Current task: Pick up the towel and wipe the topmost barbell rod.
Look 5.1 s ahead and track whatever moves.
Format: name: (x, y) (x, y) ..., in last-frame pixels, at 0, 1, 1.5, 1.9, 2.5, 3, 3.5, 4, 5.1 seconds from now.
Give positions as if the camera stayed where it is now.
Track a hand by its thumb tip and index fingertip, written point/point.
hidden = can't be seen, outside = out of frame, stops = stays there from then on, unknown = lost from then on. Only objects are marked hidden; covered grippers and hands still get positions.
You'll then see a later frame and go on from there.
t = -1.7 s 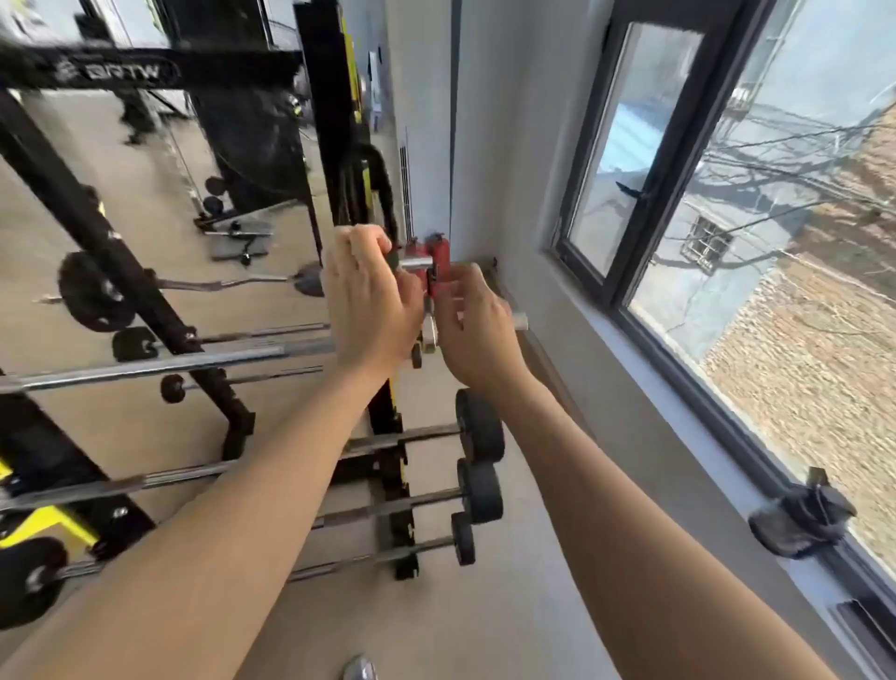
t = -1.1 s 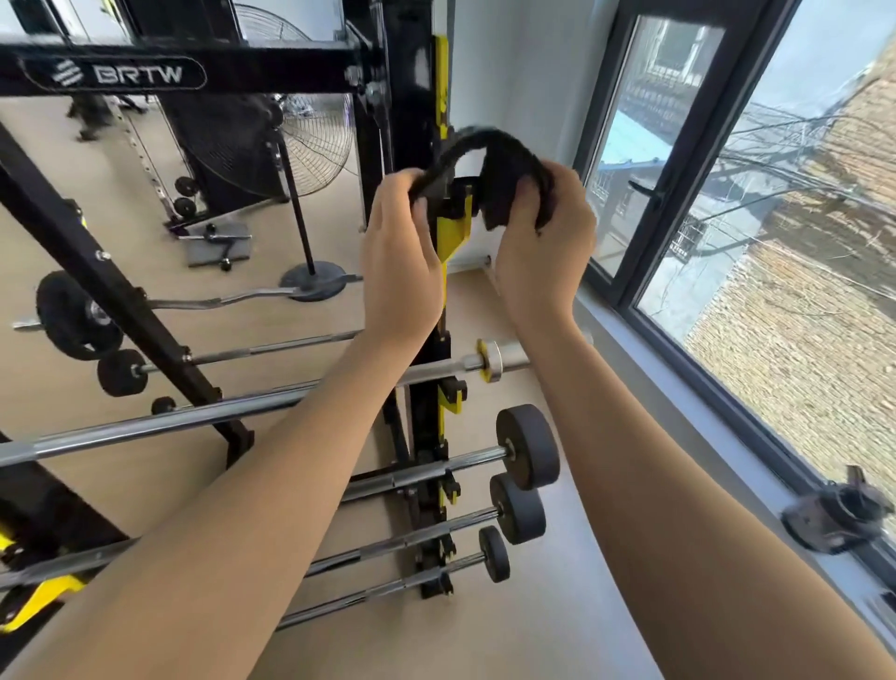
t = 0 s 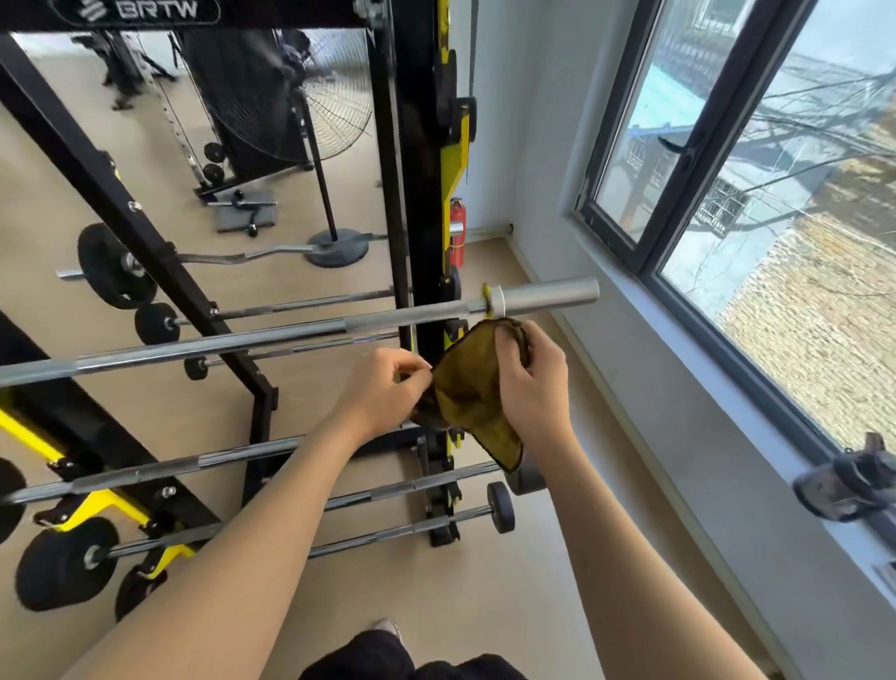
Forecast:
yellow towel with dark edging: (473, 386) (539, 289) (544, 293) (573, 288) (562, 291) (570, 289) (517, 321) (560, 294) (534, 289)
left hand: (428, 367)/(440, 381) (529, 320)/(509, 330) (479, 288)/(482, 274) (489, 277)/(494, 281) (490, 273)/(491, 280) (482, 277)/(489, 278) (482, 279)/(490, 277) (478, 283)/(489, 275) (439, 306)/(440, 288)
right hand: (507, 329)/(493, 340) (564, 263)/(560, 269) (495, 294)/(496, 286) (558, 271)/(570, 286) (555, 267)/(571, 289) (562, 266)/(577, 288) (534, 315)/(513, 314) (566, 284)/(558, 295) (474, 321)/(476, 305)

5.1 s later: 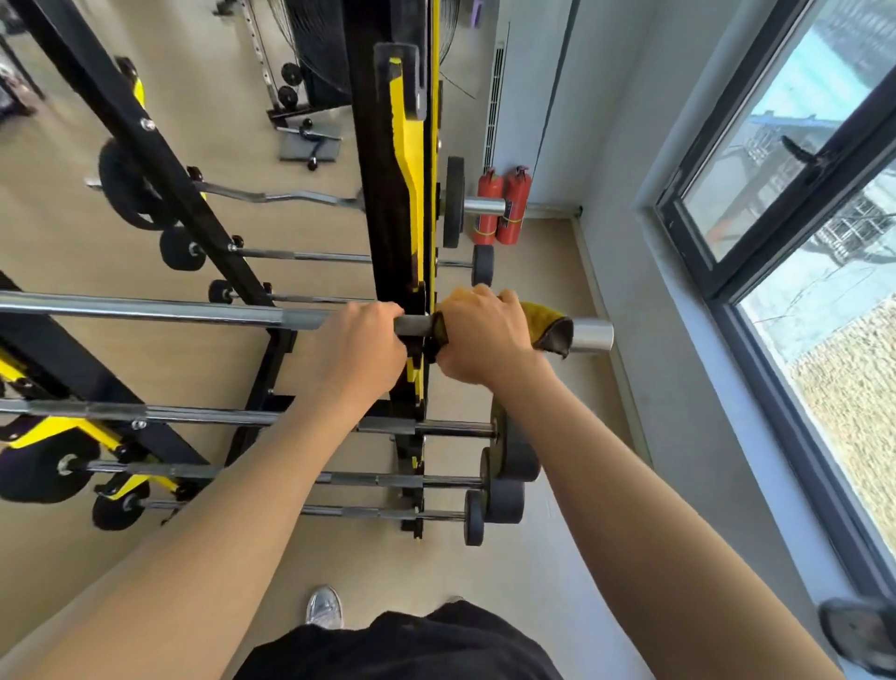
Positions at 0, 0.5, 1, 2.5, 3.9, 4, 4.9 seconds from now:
yellow towel with dark edging: (521, 325) (517, 345) (518, 333) (321, 340) (341, 334) (337, 333) (290, 329)
left hand: (389, 322)/(401, 298) (403, 327)/(398, 326) (402, 328)/(398, 315) (199, 300)/(221, 299) (282, 305)/(297, 297) (278, 297)/(297, 292) (145, 271)/(163, 284)
right hand: (440, 345)/(448, 325) (465, 357)/(461, 315) (450, 320)/(461, 317) (262, 317)/(282, 308) (345, 323)/(353, 294) (335, 317)/(350, 304) (222, 289)/(261, 320)

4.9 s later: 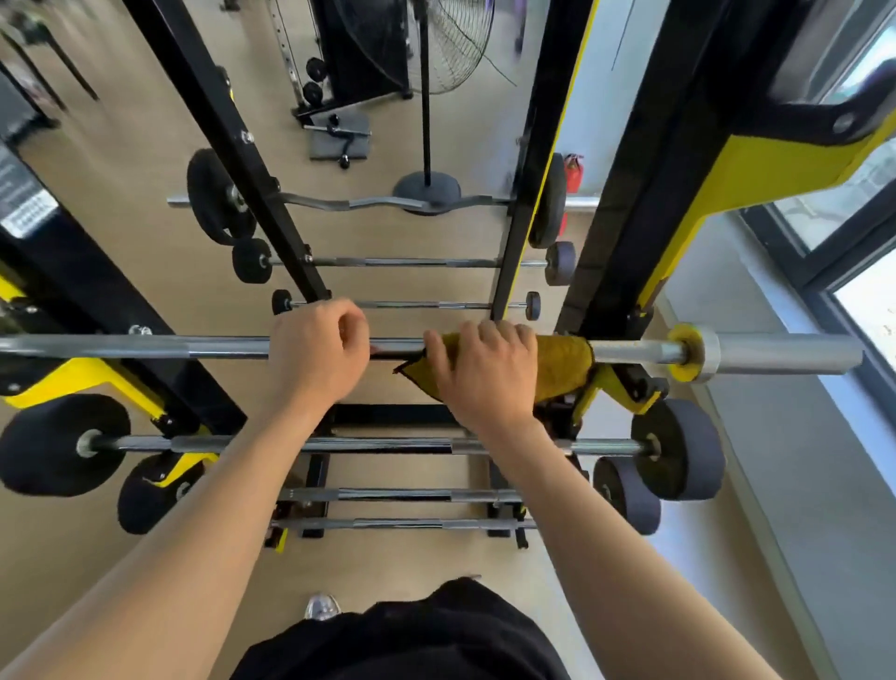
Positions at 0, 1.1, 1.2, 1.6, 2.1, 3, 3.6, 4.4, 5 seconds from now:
yellow towel with dark edging: (511, 365) (272, 354) (360, 366) (254, 350) (381, 352) (540, 356) (477, 360) (323, 351) (164, 342)
left hand: (362, 311)/(368, 322) (140, 337)/(168, 325) (144, 351)/(165, 328) (131, 322)/(159, 326) (205, 326)/(223, 337) (395, 344)/(407, 327) (382, 298)/(392, 308) (172, 339)/(194, 336) outside/(11, 328)
right hand: (443, 326)/(465, 353) (240, 346)/(261, 340) (350, 321)/(372, 353) (176, 370)/(178, 338) (366, 359)/(373, 330) (525, 365)/(533, 335) (398, 352)/(401, 333) (274, 356)/(270, 337) (110, 343)/(115, 333)

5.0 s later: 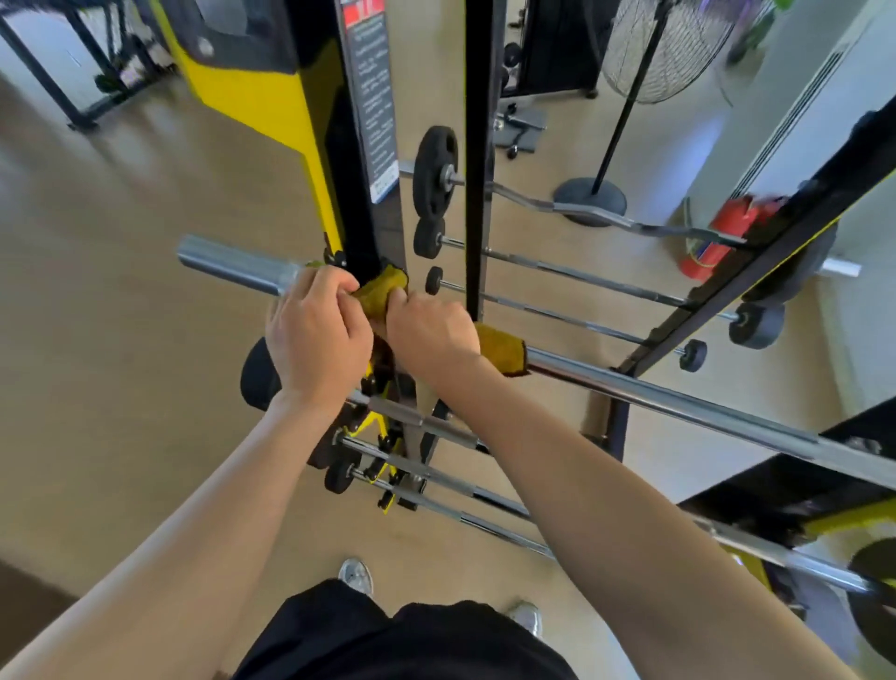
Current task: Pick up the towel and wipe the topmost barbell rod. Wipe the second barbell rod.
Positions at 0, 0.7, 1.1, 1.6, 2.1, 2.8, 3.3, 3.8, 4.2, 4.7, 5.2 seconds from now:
yellow towel with dark edging: (441, 325) (447, 341) (331, 301) (262, 305) (153, 270) (197, 260) (242, 266) (237, 261) (269, 274) (272, 267) (256, 258)
left hand: (337, 288)/(350, 285) (288, 289)/(281, 287) (261, 284)/(274, 285) (238, 254)/(240, 287) (146, 176)/(159, 205) (158, 192)/(161, 219) (148, 212)/(186, 229) (146, 201)/(179, 235) (136, 203)/(172, 230) (169, 214)/(197, 228) (219, 260)/(246, 232)
right hand: (401, 314)/(403, 305) (442, 292)/(442, 342) (300, 313)/(312, 278) (282, 278)/(292, 265) (177, 242)/(190, 218) (236, 224)/(226, 209) (184, 256)/(231, 256) (202, 271)/(240, 248) (207, 261)/(212, 248) (232, 278)/(235, 261) (225, 275)/(260, 283)

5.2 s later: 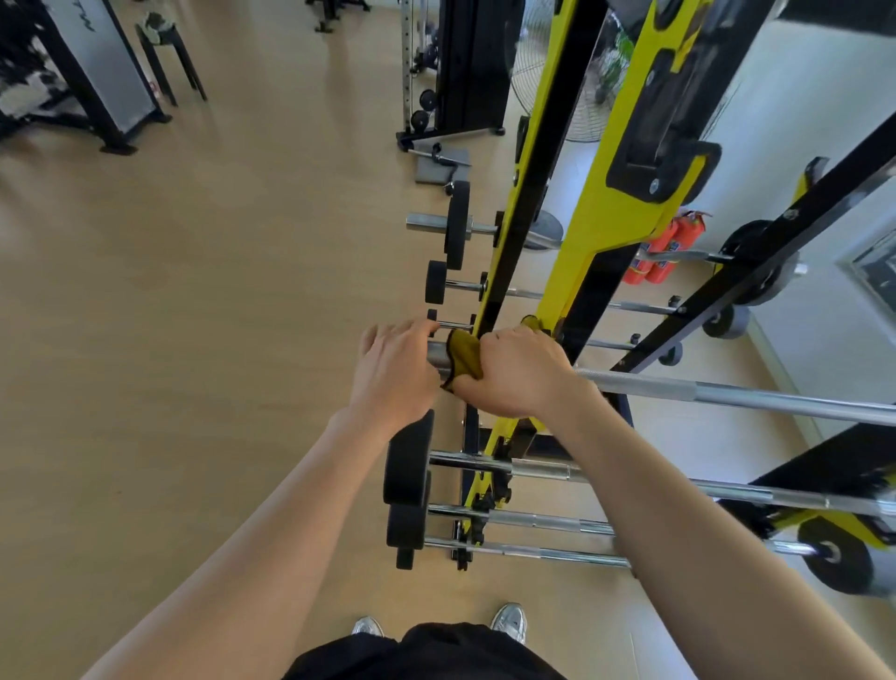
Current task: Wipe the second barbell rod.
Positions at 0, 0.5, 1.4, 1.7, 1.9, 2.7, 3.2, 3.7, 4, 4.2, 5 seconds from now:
yellow towel with dark edging: (483, 353) (483, 360) (490, 352) (485, 353) (451, 364) (438, 362) (431, 359) (468, 376) (501, 389) (634, 344) (631, 399)
left hand: (423, 360)/(437, 326) (436, 367)/(436, 336) (427, 373)/(428, 358) (427, 388)/(427, 342) (392, 372)/(402, 352) (367, 357)/(390, 324) (363, 348)/(385, 346) (372, 353)/(382, 329) (451, 349)/(470, 352) (512, 353)/(525, 344) (601, 377)/(604, 365)
right hand: (452, 376)/(489, 377) (485, 393)/(498, 347) (454, 373)/(462, 337) (460, 374)/(473, 325) (420, 386)/(426, 325) (406, 385)/(403, 323) (382, 378)/(367, 323) (419, 371)/(444, 336) (502, 368)/(495, 343) (624, 350)/(643, 326) (613, 393)/(610, 384)

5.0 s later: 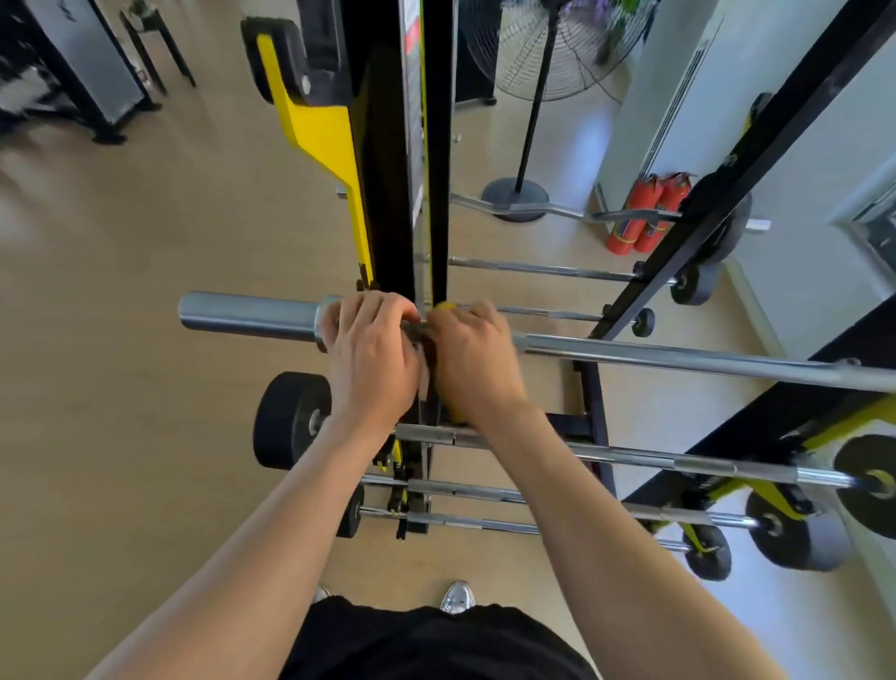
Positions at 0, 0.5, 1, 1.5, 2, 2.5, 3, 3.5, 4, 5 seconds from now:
yellow towel with dark edging: (448, 351) (445, 364) (438, 358) (512, 360) (509, 358) (523, 349) (499, 345) (452, 342) (404, 336) (408, 320)
left hand: (398, 325)/(409, 314) (400, 333)/(398, 313) (400, 339)/(399, 319) (390, 354)/(399, 315) (392, 358)/(399, 315) (397, 355)/(399, 316) (399, 340)/(400, 315) (372, 351)/(355, 293) (372, 363)/(348, 304) (390, 360)/(356, 292)
right hand: (427, 344)/(427, 335) (438, 320)/(449, 319) (435, 341)/(450, 328) (497, 368)/(512, 363) (487, 357)/(501, 352) (501, 343)/(501, 326) (475, 339)/(482, 341) (436, 338)/(461, 305) (388, 338)/(433, 296) (374, 318)/(435, 301)

